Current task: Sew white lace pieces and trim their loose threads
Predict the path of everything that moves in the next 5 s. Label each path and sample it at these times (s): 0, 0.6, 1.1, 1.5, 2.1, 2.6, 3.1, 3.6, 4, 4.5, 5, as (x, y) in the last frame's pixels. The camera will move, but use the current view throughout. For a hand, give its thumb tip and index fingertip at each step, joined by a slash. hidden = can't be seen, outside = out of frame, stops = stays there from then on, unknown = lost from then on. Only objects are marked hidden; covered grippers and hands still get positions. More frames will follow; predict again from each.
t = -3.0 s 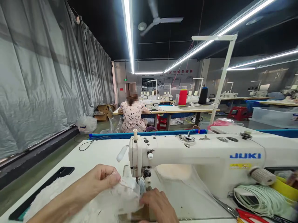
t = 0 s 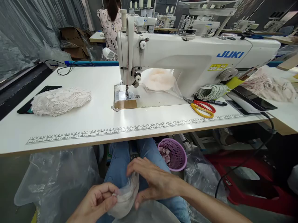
white lace piece with sheer mesh: (126, 198) (124, 202) (121, 202) (126, 203) (123, 207) (120, 209) (120, 208) (109, 173) (115, 183) (116, 197) (119, 198)
left hand: (118, 195)/(120, 200) (124, 203)/(123, 200) (121, 201)/(119, 209) (124, 203)/(124, 214) (118, 206)/(118, 221) (120, 203)/(122, 212) (119, 216)/(119, 220) (111, 170)/(110, 172) (108, 185)/(107, 170) (115, 188)/(111, 204) (118, 199)/(116, 208)
right hand: (132, 205)/(127, 180) (128, 206)/(128, 199) (129, 203)/(130, 198) (132, 196)/(129, 198) (132, 204)/(130, 200) (132, 205)/(129, 203) (133, 203)/(131, 201) (104, 195)/(105, 180) (119, 179)/(121, 182) (121, 196)/(124, 191) (123, 202)/(124, 193)

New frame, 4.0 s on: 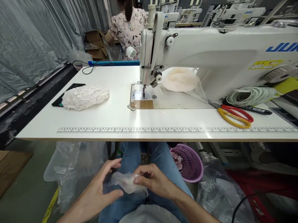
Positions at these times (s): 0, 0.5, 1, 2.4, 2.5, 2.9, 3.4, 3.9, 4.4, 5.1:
white lace piece with sheer mesh: (127, 183) (127, 198) (131, 199) (133, 204) (133, 206) (134, 206) (133, 206) (136, 204) stops
left hand: (121, 183)/(120, 168) (127, 189)/(122, 203) (130, 200)/(127, 209) (128, 206)/(125, 217) (128, 209)/(125, 219) (132, 207)/(129, 215) (128, 206)/(127, 215) (131, 206)/(125, 212) (130, 202)/(121, 208) (137, 200)/(128, 205)
right hand: (132, 181)/(133, 183) (134, 198)/(136, 193) (136, 205)/(136, 195) (137, 206)/(136, 201) (138, 207)/(136, 203) (138, 209)/(136, 202) (135, 205)/(136, 202) (143, 218)/(142, 192) (140, 199)/(141, 198) (139, 202)/(140, 191)

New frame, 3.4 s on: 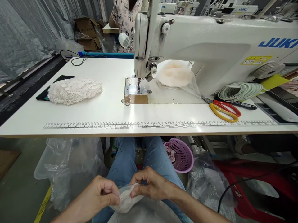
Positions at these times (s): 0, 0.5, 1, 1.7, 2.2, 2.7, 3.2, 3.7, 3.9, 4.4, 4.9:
white lace piece with sheer mesh: (127, 198) (130, 197) (129, 199) (129, 198) (130, 197) (129, 197) (130, 197) (130, 197) (131, 197) (129, 195) (130, 193)
left hand: (122, 199)/(121, 207) (125, 198)/(119, 204) (124, 195)/(115, 201) (130, 192)/(122, 198) (130, 192)/(124, 202) (132, 191)/(126, 201) (130, 191)/(126, 203) (131, 195)/(128, 206) (132, 193)/(128, 204) (126, 197)/(129, 197) (125, 198)/(123, 205)
right hand: (129, 197)/(130, 194) (136, 209)/(136, 184) (133, 191)/(135, 190) (132, 194)/(134, 184) (136, 204)/(139, 186) (132, 196)/(139, 188) (131, 191)/(135, 189) (133, 208)/(129, 185) (131, 199)/(134, 191) (134, 194)/(137, 183) (135, 190)/(139, 180)

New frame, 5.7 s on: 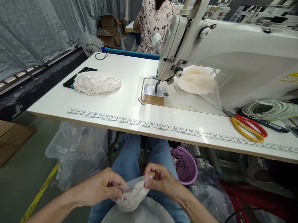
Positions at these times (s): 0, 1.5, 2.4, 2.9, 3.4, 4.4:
left hand: (125, 197)/(133, 201) (128, 194)/(125, 197) (132, 188)/(122, 192) (129, 191)/(124, 194) (132, 185)/(127, 195) (122, 192)/(130, 190)
right hand: (144, 188)/(147, 179) (138, 195)/(139, 182) (134, 195)/(135, 187) (135, 192)/(134, 188) (141, 186)/(141, 183) (139, 183)/(141, 182)

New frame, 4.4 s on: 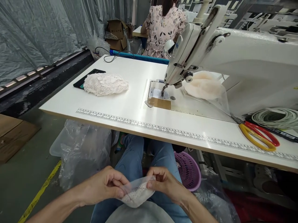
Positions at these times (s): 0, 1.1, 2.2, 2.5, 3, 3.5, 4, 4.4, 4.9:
left hand: (129, 195)/(136, 193) (136, 199)/(128, 198) (141, 194)/(135, 196) (141, 192)/(133, 194) (140, 188)/(133, 193) (141, 191)/(137, 194) (138, 192)/(139, 194) (140, 193)/(139, 195) (141, 188)/(141, 185)
right hand: (146, 186)/(147, 185) (137, 198)/(137, 195) (141, 195)/(141, 190) (147, 185)/(142, 188) (143, 192)/(147, 183) (144, 185)/(146, 186) (143, 187)/(146, 186) (143, 185)/(146, 187) (145, 180)/(146, 182)

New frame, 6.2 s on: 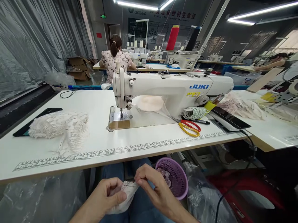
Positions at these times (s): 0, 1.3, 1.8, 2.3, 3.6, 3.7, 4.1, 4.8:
white lace piece with sheer mesh: (124, 197) (119, 205) (120, 220) (119, 220) (129, 220) (129, 219) (124, 200) (132, 206)
left hand: (130, 192)/(121, 196) (125, 194)/(119, 208) (127, 203)/(122, 220) (128, 205)/(118, 220) (133, 205)/(132, 219) (131, 204)/(130, 218) (125, 218)/(132, 207) (123, 205)/(128, 209)
right hand: (139, 179)/(136, 183) (128, 214)/(129, 216) (129, 198)/(128, 202) (127, 198)/(129, 204) (132, 211)/(135, 209) (134, 213)/(138, 213) (135, 201)/(131, 203) (156, 195)/(155, 198)

